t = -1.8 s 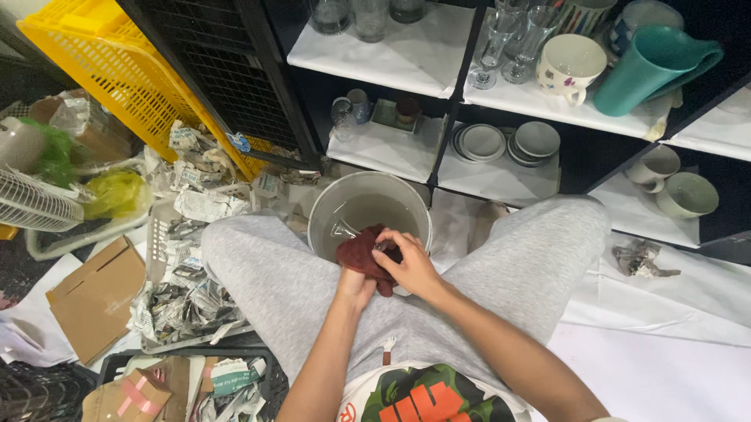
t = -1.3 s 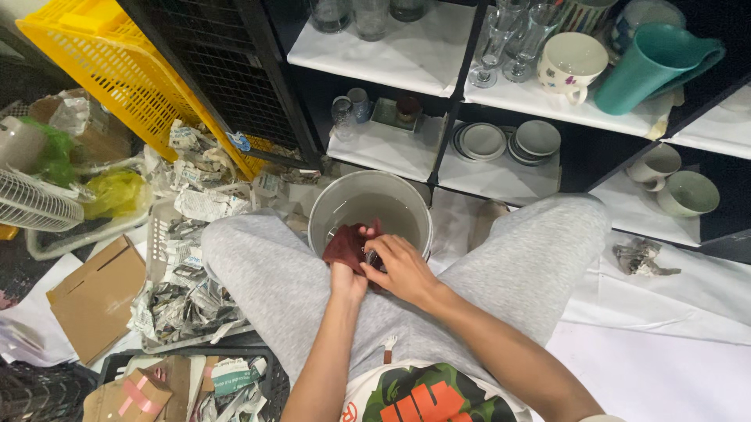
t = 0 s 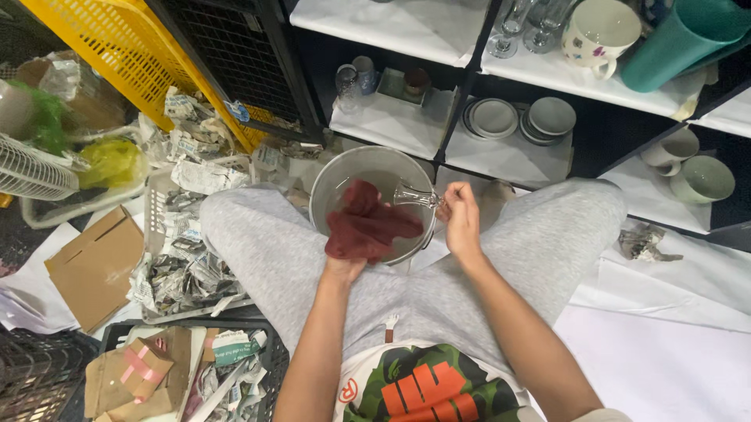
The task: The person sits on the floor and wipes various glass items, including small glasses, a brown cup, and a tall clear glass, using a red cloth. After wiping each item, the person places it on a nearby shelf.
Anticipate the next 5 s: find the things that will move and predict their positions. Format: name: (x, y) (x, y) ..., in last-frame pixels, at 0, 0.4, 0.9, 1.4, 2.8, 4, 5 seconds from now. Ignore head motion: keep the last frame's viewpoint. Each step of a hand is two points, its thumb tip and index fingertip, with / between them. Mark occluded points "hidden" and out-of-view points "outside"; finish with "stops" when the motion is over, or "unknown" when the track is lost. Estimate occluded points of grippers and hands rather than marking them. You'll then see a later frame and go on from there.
red cloth: (365, 224) (375, 241) (378, 247) (381, 243) (380, 230) (385, 248) (369, 234)
small flared clear glass: (420, 198) (409, 217) (408, 227) (407, 223) (411, 219) (407, 227) (402, 233)
left hand: (338, 211)/(365, 189) (381, 228)/(395, 217) (393, 234)/(409, 229) (395, 231)/(403, 224) (396, 230)/(394, 216) (380, 224)/(405, 227) (381, 226)/(375, 212)
right hand: (451, 192)/(448, 198) (438, 198)/(430, 206) (433, 201)/(427, 208) (429, 202)/(425, 203) (417, 197)/(418, 218) (417, 206)/(421, 209) (404, 217)/(399, 220)

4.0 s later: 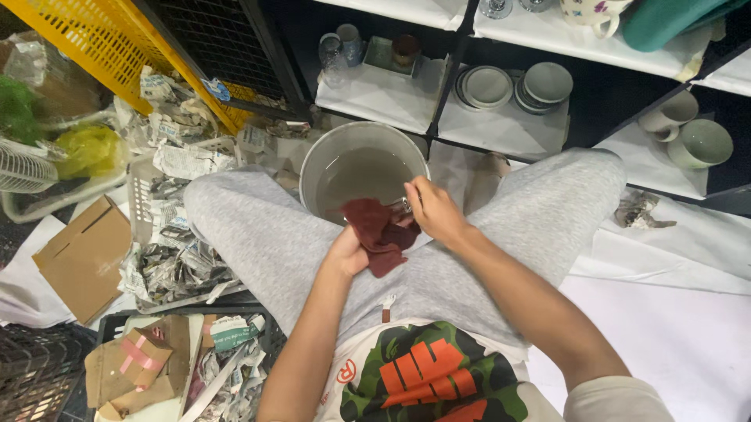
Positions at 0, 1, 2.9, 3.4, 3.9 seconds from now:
red cloth: (378, 233) (361, 220) (368, 218) (366, 220) (369, 214)
left hand: (371, 209)/(397, 211) (373, 212)/(366, 197) (379, 209)/(378, 200) (378, 216)/(370, 203) (390, 239)/(382, 214)
right hand: (408, 189)/(413, 192) (396, 201)/(391, 205) unknown

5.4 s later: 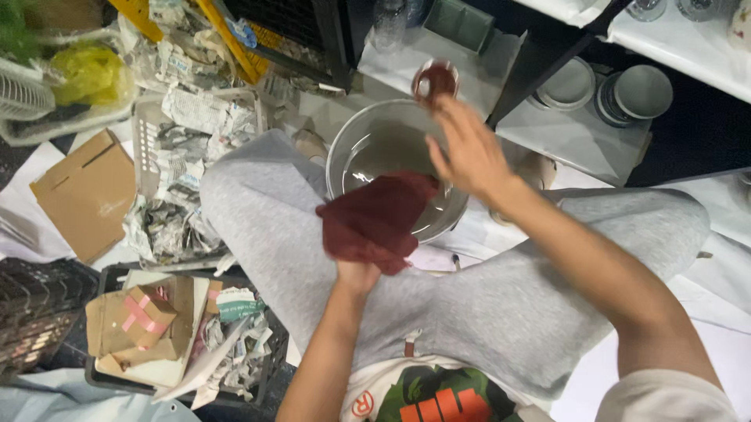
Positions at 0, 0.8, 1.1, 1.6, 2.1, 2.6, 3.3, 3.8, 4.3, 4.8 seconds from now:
red cloth: (373, 220) (381, 237) (381, 232) (384, 230) (388, 228) (392, 211) (391, 235) (405, 238) (408, 240) (411, 236)
small brown ceramic cup: (435, 84) (403, 228) (408, 232) (432, 230) (420, 211) (438, 202) (416, 234) (426, 236) (431, 236) (438, 233)
left hand: (346, 222)/(370, 203) (368, 197)/(393, 196) (375, 199)/(400, 191) (370, 204)/(408, 193) (383, 200)/(397, 187) (412, 223)/(403, 194) (402, 204)/(424, 199) (416, 214)/(426, 210) (411, 214)/(422, 213) (413, 223)/(421, 215)
right hand: (430, 140)/(436, 113) (413, 267)/(414, 253) (415, 267)/(423, 263) (436, 259)/(435, 259) (429, 243)/(431, 229) (463, 202)/(450, 205) (441, 225)/(430, 220) (438, 230)/(433, 209) (436, 226)/(428, 214) (440, 220)/(431, 212)

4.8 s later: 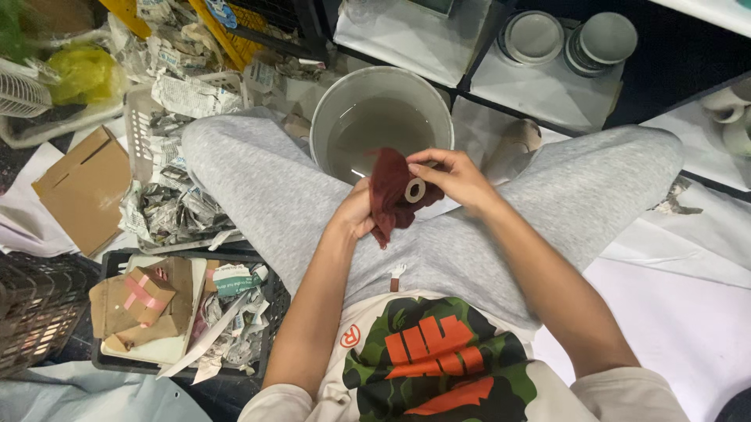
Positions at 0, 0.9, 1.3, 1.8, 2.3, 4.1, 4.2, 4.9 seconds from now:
red cloth: (392, 193) (380, 202) (376, 199) (374, 197) (368, 190) (381, 183) stops
small brown ceramic cup: (415, 185) (395, 193) (385, 197) (384, 191) (388, 178) hidden hidden hidden
left hand: (393, 179)/(401, 174) (384, 166)/(400, 165) (372, 169)/(382, 168) (366, 163)/(383, 161) (364, 160)/(382, 156) (358, 162)/(378, 148) (360, 164)/(379, 150) (353, 162)/(370, 148)
right hand: (415, 169)/(407, 165) (405, 183)/(400, 173) (397, 192)/(392, 176) (397, 180)/(391, 170) (395, 182)/(397, 165) unknown

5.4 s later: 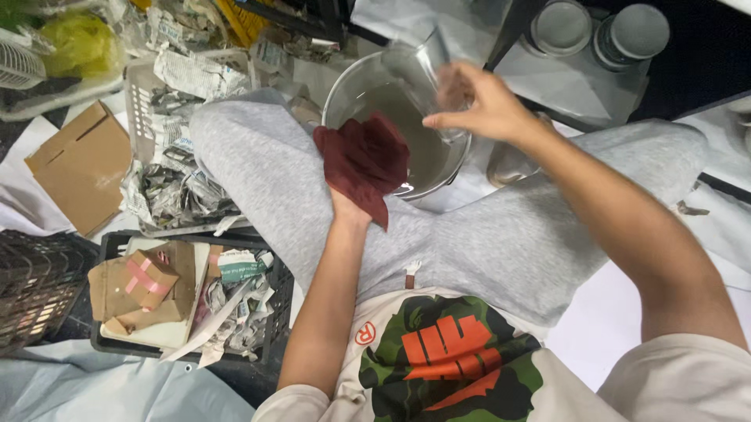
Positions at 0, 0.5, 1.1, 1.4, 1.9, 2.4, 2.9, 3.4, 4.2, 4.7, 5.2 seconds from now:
red cloth: (363, 162) (358, 163) (357, 163) (360, 162) (391, 154) (376, 131) (375, 130) (385, 144) (398, 126) (366, 140) (403, 149)
tall clear glass: (429, 80) (439, 127) (428, 113) (439, 117) (408, 133) (413, 146) (430, 137) (433, 123) (433, 157) (411, 155) (455, 167)
left hand: (333, 123)/(352, 153) (328, 136)/(353, 131) (326, 134)/(353, 132) (341, 137)/(364, 136) (395, 141)/(411, 137) (382, 120)/(388, 118) (374, 116)/(382, 116) (394, 140)/(408, 131) (401, 113)/(409, 107) (364, 120)/(381, 118) (405, 136)/(422, 136)
right hand: (432, 127)/(441, 76) (454, 149)/(466, 122) (432, 134)/(455, 116) (437, 131)/(464, 131) (407, 153)/(421, 151) (420, 183)/(441, 131) (444, 167)/(456, 120) (439, 141)/(439, 98) (423, 93)/(401, 119) (412, 134)/(403, 146) (423, 115)/(410, 136)

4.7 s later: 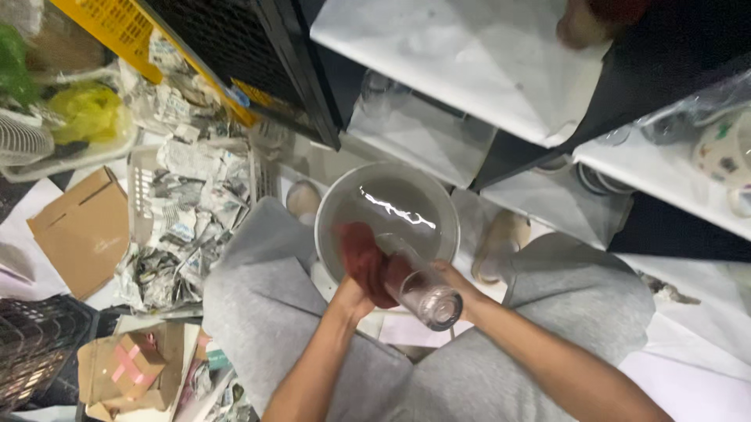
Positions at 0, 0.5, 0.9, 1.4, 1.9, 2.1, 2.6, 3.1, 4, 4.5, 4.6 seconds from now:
red cloth: (371, 264) (412, 290) (385, 280) (382, 273) (387, 273) (392, 243) (414, 291) (409, 292) (404, 298) (389, 285) (394, 286)
tall clear glass: (419, 285) (468, 318) (421, 310) (428, 301) (429, 263) (462, 259) (457, 257) (452, 252) (425, 264) (393, 236) (396, 239)
left hand: (370, 247)/(387, 238) (414, 270)/(431, 266) (376, 270)/(376, 238) (396, 263)/(391, 251) (398, 260)/(406, 236) (410, 274)/(414, 266) (418, 302)/(432, 280) (429, 289)/(432, 263) (413, 274)/(420, 269) (373, 245)/(386, 244) (371, 242)/(389, 243)
right hand: (420, 261)/(409, 269) (434, 262)/(420, 283) (445, 254)/(447, 260) (403, 326)/(413, 261) (416, 295)/(441, 240) (451, 278)/(466, 225) (456, 289)/(442, 230) (438, 276)/(436, 235) (429, 280)/(416, 247) (440, 269)/(434, 258) (445, 265)/(447, 244)

